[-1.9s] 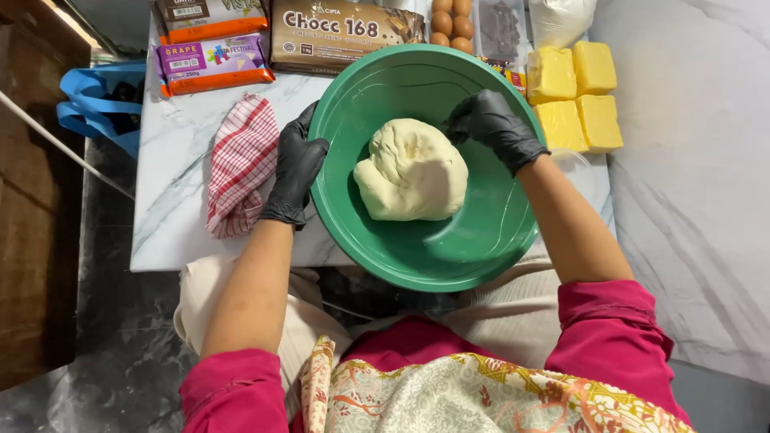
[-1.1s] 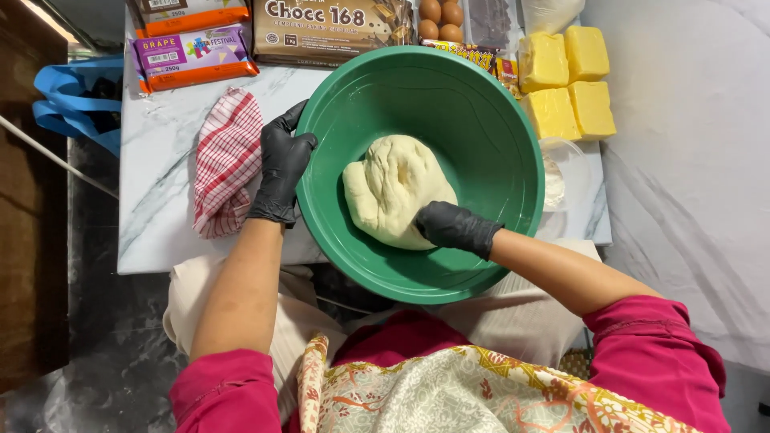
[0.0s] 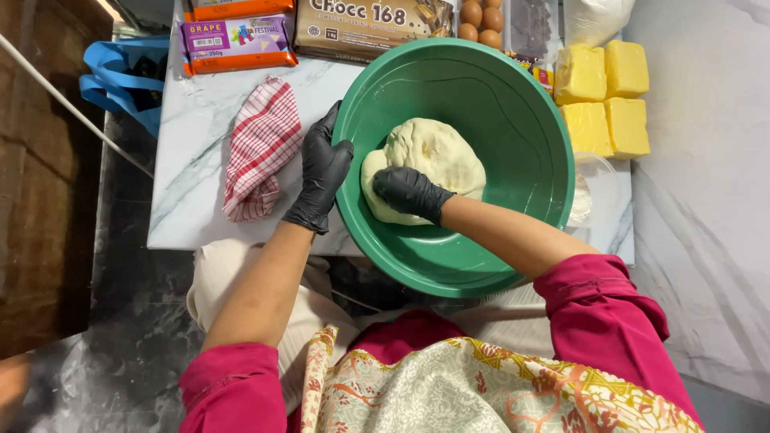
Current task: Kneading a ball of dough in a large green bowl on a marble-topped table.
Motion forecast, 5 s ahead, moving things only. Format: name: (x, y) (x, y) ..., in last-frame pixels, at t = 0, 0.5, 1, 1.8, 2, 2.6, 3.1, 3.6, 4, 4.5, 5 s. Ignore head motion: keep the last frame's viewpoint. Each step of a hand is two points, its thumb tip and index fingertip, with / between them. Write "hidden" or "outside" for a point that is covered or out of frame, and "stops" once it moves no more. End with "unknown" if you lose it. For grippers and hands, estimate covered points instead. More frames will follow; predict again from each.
large green plastic bowl: (452, 167) (448, 163) (452, 158) (448, 157) stops
left hand: (349, 144)/(346, 101) (348, 138)/(347, 93) (340, 136)/(341, 92) (337, 133)/(332, 97) (338, 137)/(335, 99) (338, 140)/(338, 96) (348, 137)/(349, 96) (349, 137)/(348, 99) (341, 131)/(348, 94) (359, 125)/(359, 90) (357, 124)/(357, 92)
right hand: (379, 193)/(375, 185) (401, 169)/(408, 168) (385, 125)/(389, 127) (422, 223)/(422, 225) (420, 213)/(422, 209) (448, 144)/(446, 139) (459, 182)/(455, 183) (447, 208)/(456, 203) (671, 126)/(708, 82) (650, 141)/(642, 136) (579, 176)/(579, 170)

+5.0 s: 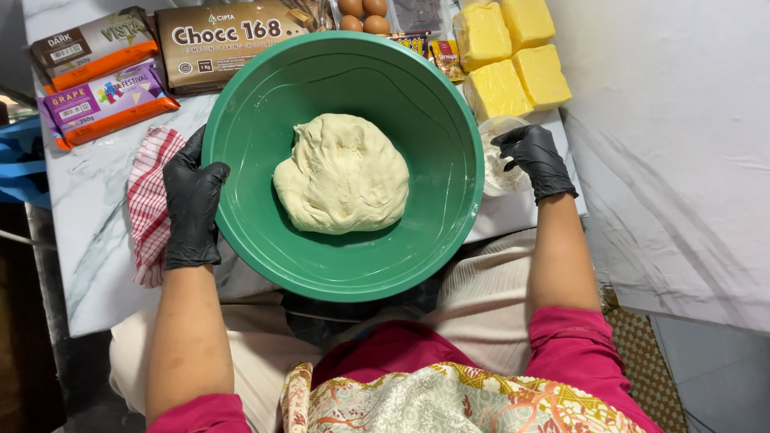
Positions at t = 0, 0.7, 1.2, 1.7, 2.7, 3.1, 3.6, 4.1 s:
ball of pale dough: (342, 174) (342, 174) (342, 174) (342, 174) (335, 191) (346, 181) (348, 170) (354, 173)
left hand: (230, 165)/(222, 131) (230, 169)/(221, 128) (221, 167)/(216, 124) (227, 168)/(220, 126) (224, 171)/(214, 130) (219, 176)/(210, 129) (226, 174)/(209, 132) (227, 182)/(217, 136)
right hand: (499, 148)/(498, 142) (500, 156)/(495, 151) (530, 96)/(539, 85) (366, 139)/(352, 116) (319, 178)/(333, 180) (343, 174)/(344, 168) (341, 133)/(349, 130) (309, 122)/(317, 123)

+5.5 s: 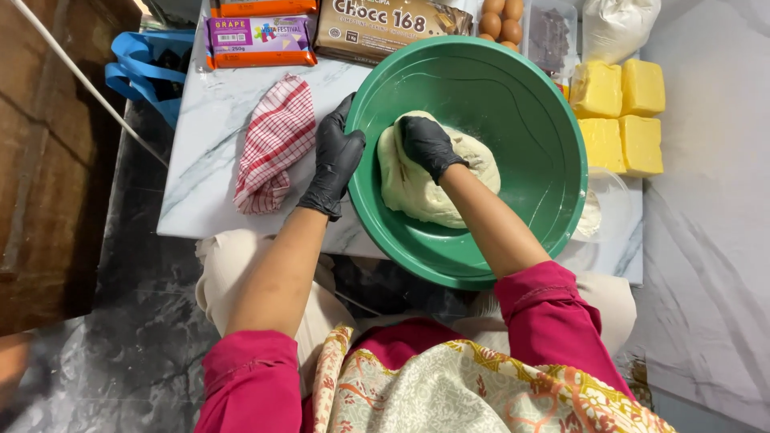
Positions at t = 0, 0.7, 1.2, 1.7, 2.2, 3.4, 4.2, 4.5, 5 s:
ball of pale dough: (436, 172) (437, 196) (436, 194) (448, 199) (445, 176) (445, 184) (445, 179) (443, 179) (432, 189)
right hand: (392, 150)/(394, 147) (427, 212)/(430, 206) (374, 163)/(379, 162) (424, 225)/(432, 209) (420, 129)/(433, 127) (390, 193)/(395, 187) (496, 118)/(496, 141) (486, 129)/(491, 146) (418, 220)/(428, 217)

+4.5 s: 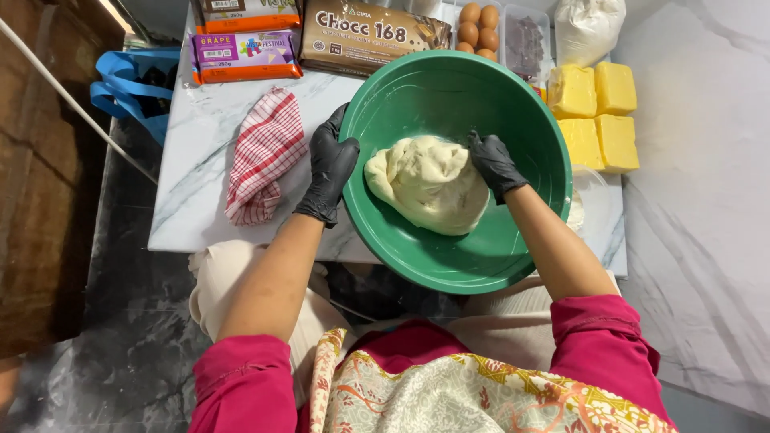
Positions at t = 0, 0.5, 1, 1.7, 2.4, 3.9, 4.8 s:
ball of pale dough: (430, 183) (419, 192) (430, 176) (424, 178) (437, 208) (454, 210) (432, 205)
right hand: (468, 132)/(474, 148) (407, 222)/(416, 219) (455, 140)/(465, 142) (406, 115)/(417, 123) (427, 259)/(435, 255) (422, 250)/(432, 256) (462, 160)/(458, 156)

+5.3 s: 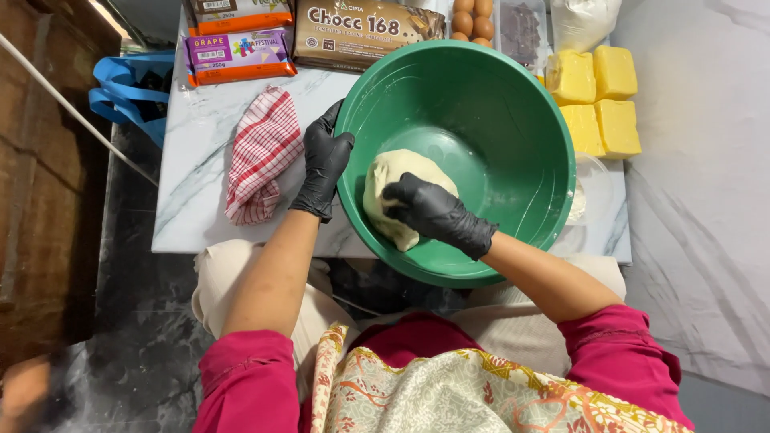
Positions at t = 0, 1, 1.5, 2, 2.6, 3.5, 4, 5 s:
ball of pale dough: (407, 194) (425, 166) (424, 167) (416, 190) (435, 208) (469, 204) (464, 199) (429, 159)
right hand: (386, 205)/(387, 187) (449, 115)/(462, 127) (457, 101)/(462, 122) (370, 207)/(384, 186) (445, 149)/(459, 168) (476, 176)/(474, 167) (506, 221)/(506, 223) (432, 125)/(435, 122)

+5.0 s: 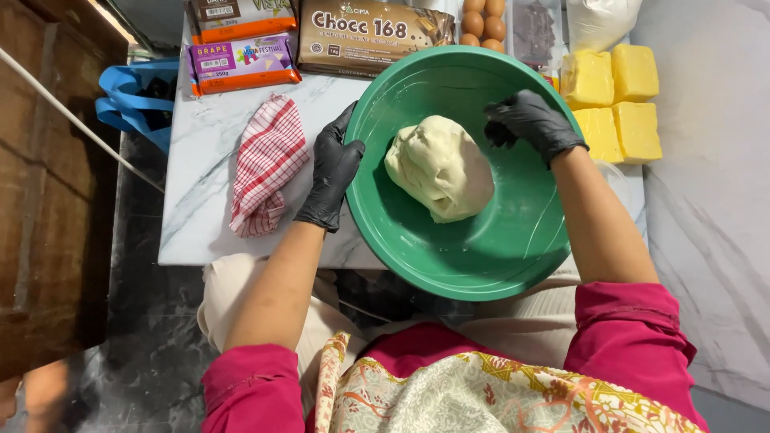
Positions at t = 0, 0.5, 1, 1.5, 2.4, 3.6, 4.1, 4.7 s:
large green plastic bowl: (462, 172) (467, 177) (468, 176) (473, 170) (469, 171) (474, 186) stops
ball of pale dough: (439, 167) (426, 186) (455, 216) (462, 178) (449, 214) (446, 216) (454, 215) (475, 202)
left hand: (360, 147)/(361, 105) (359, 147)/(359, 106) (364, 154)/(366, 108) (366, 151)/(365, 104) (368, 152)/(367, 106) (365, 158)/(373, 116) stops
right hand: (442, 132)/(445, 129) (388, 154)/(399, 152) (465, 236)/(480, 221) (471, 132)/(475, 121) (486, 165)/(484, 166) (470, 181)/(483, 165) (504, 151)/(508, 136) (462, 174)/(470, 148)

